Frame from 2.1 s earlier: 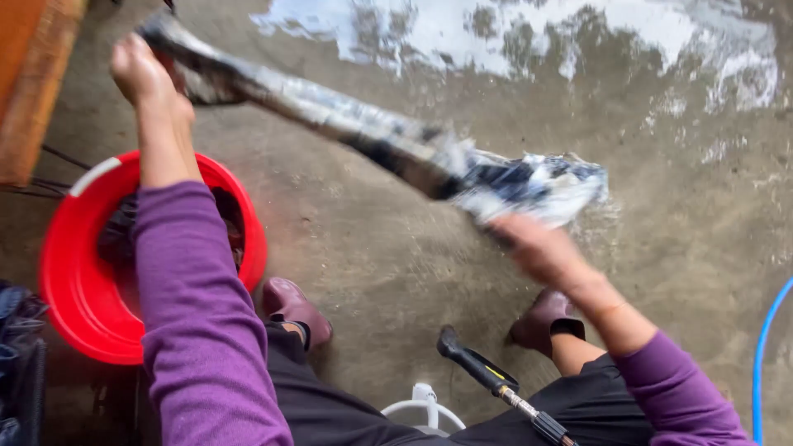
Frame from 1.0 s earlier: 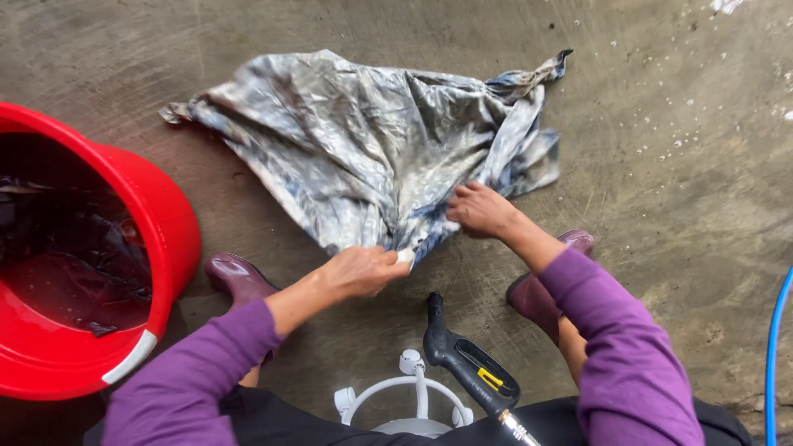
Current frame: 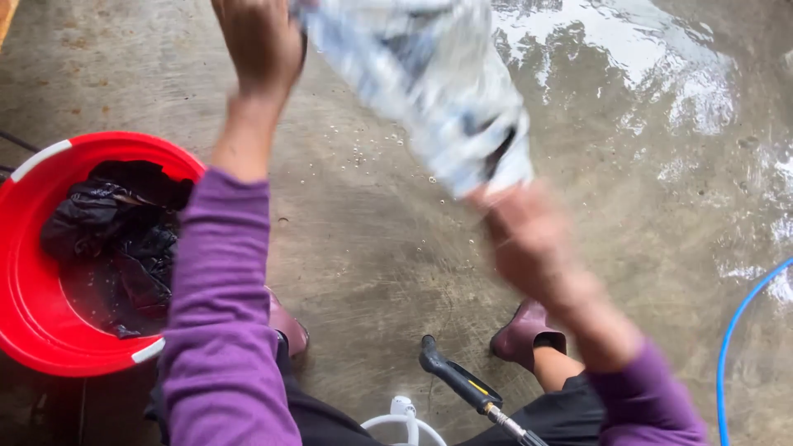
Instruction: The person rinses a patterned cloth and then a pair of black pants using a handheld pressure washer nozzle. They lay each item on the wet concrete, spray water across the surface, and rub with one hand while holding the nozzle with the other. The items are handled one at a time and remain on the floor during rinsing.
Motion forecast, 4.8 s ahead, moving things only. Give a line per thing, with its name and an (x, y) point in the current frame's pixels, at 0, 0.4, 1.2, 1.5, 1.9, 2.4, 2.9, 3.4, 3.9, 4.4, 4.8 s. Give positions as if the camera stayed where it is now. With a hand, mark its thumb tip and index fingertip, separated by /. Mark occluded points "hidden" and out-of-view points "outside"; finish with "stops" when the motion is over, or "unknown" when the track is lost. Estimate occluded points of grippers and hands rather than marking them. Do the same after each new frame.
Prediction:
blue and white patterned cloth: (428, 87) (421, 181) (408, 182) (408, 186) (406, 184) (412, 188) (407, 188) stops
black pressure washer spray gun with blue hose: (463, 380) (463, 380) (473, 303) (424, 331) (416, 324) (408, 334) (407, 313) (414, 302) (412, 303) (407, 284) (404, 270)
right hand: (497, 207)/(476, 196) (461, 374)/(463, 332) (496, 367)/(495, 348) (446, 359)/(448, 332) (431, 344)/(439, 325) (421, 350)/(431, 335) (422, 336)/(428, 314) (431, 327)/(435, 305) (428, 325)/(432, 308) (424, 307)/(434, 296) (417, 283)/(431, 279)

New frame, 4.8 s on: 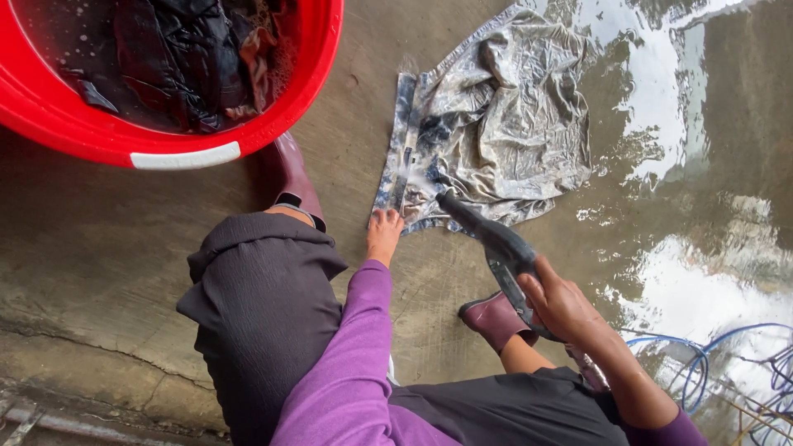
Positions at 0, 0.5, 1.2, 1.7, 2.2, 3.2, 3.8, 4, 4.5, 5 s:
blue and white patterned cloth: (488, 126) (491, 131) (495, 133) (494, 133) (492, 138) (491, 147) (488, 145) (494, 145) (495, 142) (492, 138)
black pressure washer spray gun with blue hose: (508, 251) (509, 240) (507, 257) (514, 250) (473, 292) (473, 305) (489, 305) (511, 292) (499, 316) (516, 285)
left hand: (395, 223)/(397, 220) (398, 224)/(398, 229) (399, 257)/(399, 247) (397, 260)/(398, 245) (392, 270)/(395, 260) (382, 280)/(383, 275) (379, 280)/(379, 274) (377, 278)/(377, 272) (393, 263)/(399, 259) (391, 264)/(397, 260)
right hand: (522, 277)/(526, 274) (522, 268)/(526, 265) (516, 288)/(521, 281) (521, 281)/(528, 282) (487, 310)/(491, 300) (489, 334)/(488, 316) (508, 336)/(507, 315) (518, 333)/(517, 312) (519, 345)/(512, 327) (523, 322)/(521, 300)

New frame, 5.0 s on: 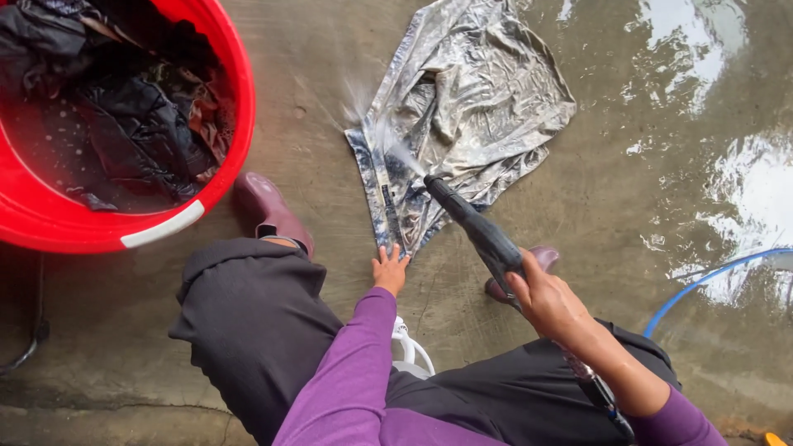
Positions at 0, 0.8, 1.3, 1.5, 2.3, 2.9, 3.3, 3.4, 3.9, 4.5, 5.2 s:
blue and white patterned cloth: (458, 114) (457, 123) (458, 127) (454, 126) (449, 137) (460, 127) (447, 172) stops
black pressure washer spray gun with blue hose: (493, 245) (551, 221) (570, 250) (523, 299) (596, 284) (591, 273) (577, 257) (564, 263) (546, 238) (552, 170) (547, 182)
left hand: (401, 265)/(408, 259) (401, 267)/(411, 260) (405, 262)/(409, 261) (406, 260)/(406, 260) (408, 251)/(412, 248) (436, 290)/(445, 256) (455, 309)/(457, 302) (457, 262)/(459, 246) (410, 131)/(403, 95) (383, 82)/(368, 36) (385, 65)/(369, 18)
right hand: (508, 279)/(506, 259) (552, 248)/(557, 248) (570, 277)/(574, 280) (540, 322)/(543, 321) (602, 314)/(597, 316) (590, 298)/(588, 302) (579, 286)/(581, 278) (573, 291)/(574, 280) (563, 263)/(564, 249) (573, 181)/(570, 183) (570, 193)/(568, 196)

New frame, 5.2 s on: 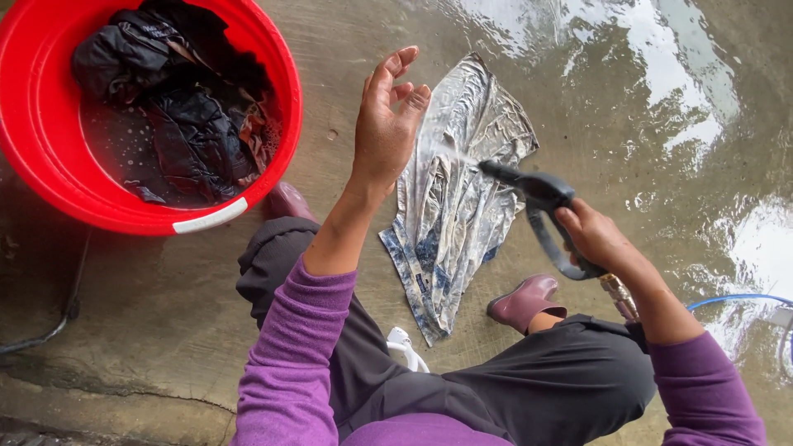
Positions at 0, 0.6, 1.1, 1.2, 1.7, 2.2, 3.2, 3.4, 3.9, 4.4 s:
black pressure washer spray gun with blue hose: (545, 198) (608, 218) (604, 234) (622, 231) (606, 250) (618, 199) (585, 159) (548, 203) (534, 295) (534, 301)
left hand: (423, 87)/(414, 52) (441, 91)/(435, 55) (431, 92)/(423, 55) (432, 91)/(424, 55) (436, 95)/(431, 59) (425, 95)/(421, 59) (425, 95)/(421, 58) (425, 96)/(419, 61) (414, 111)/(412, 79) (430, 155)/(430, 122)
right hand: (564, 207)/(562, 212) (622, 230)/(616, 237) (621, 245)/(614, 253) (627, 245)/(622, 256) (618, 259)/(614, 270) (622, 220)/(619, 225) (592, 178)/(588, 181) (560, 220)/(558, 219) (522, 290)/(530, 279) (427, 309)/(434, 314)

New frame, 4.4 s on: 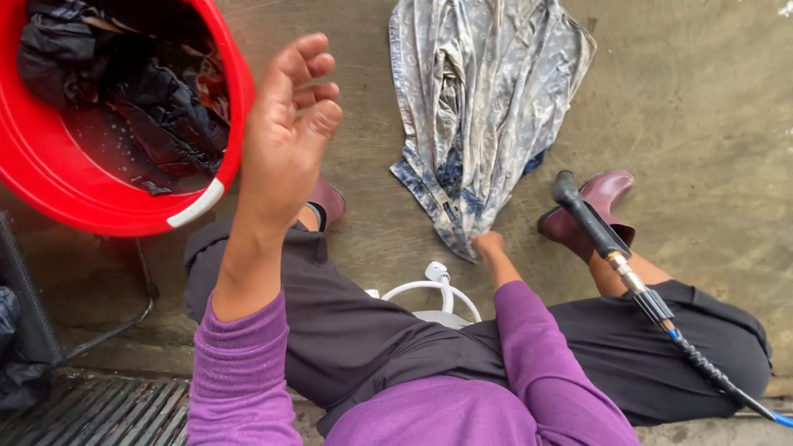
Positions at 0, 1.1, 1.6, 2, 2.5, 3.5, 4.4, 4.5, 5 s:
blue and white patterned cloth: (481, 109) outside outside (599, 11) outside (426, 53) stops
black pressure washer spray gun with blue hose: (590, 221) (590, 221) (590, 221) (590, 221) (590, 221) (611, 192) (598, 243) (603, 241) (538, 272)
right hand: (470, 236)/(480, 239) (547, 88)/(645, 22) outside outside unknown

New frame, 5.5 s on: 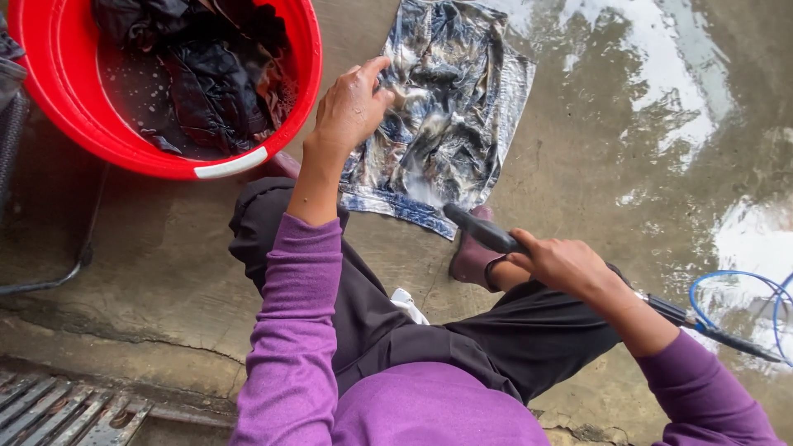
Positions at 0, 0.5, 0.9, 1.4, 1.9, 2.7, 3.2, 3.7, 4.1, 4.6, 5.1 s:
black pressure washer spray gun with blue hose: (492, 235) (498, 205) (544, 200) (542, 211) (563, 209) (582, 162) (602, 159) (628, 139) (598, 128) (562, 139) (554, 118)
left hand: (388, 95)/(385, 58) (406, 105)/(406, 69) (400, 107)/(400, 73) (403, 108)/(405, 77) (398, 112)/(399, 81) (398, 111)/(399, 80) (402, 107)/(405, 75) (399, 109)/(402, 78) (404, 110)/(408, 78) (414, 110)/(417, 79) (416, 111)/(419, 79)
right hand: (512, 261)/(515, 235) (514, 232)/(520, 226) (550, 213)/(552, 216) (549, 217)/(555, 223) (571, 214)/(580, 212) (575, 173)/(584, 176) (612, 163)/(611, 175) (633, 143)/(629, 159) (608, 136)/(604, 147) (569, 150)/(567, 160) (560, 136)/(562, 141)

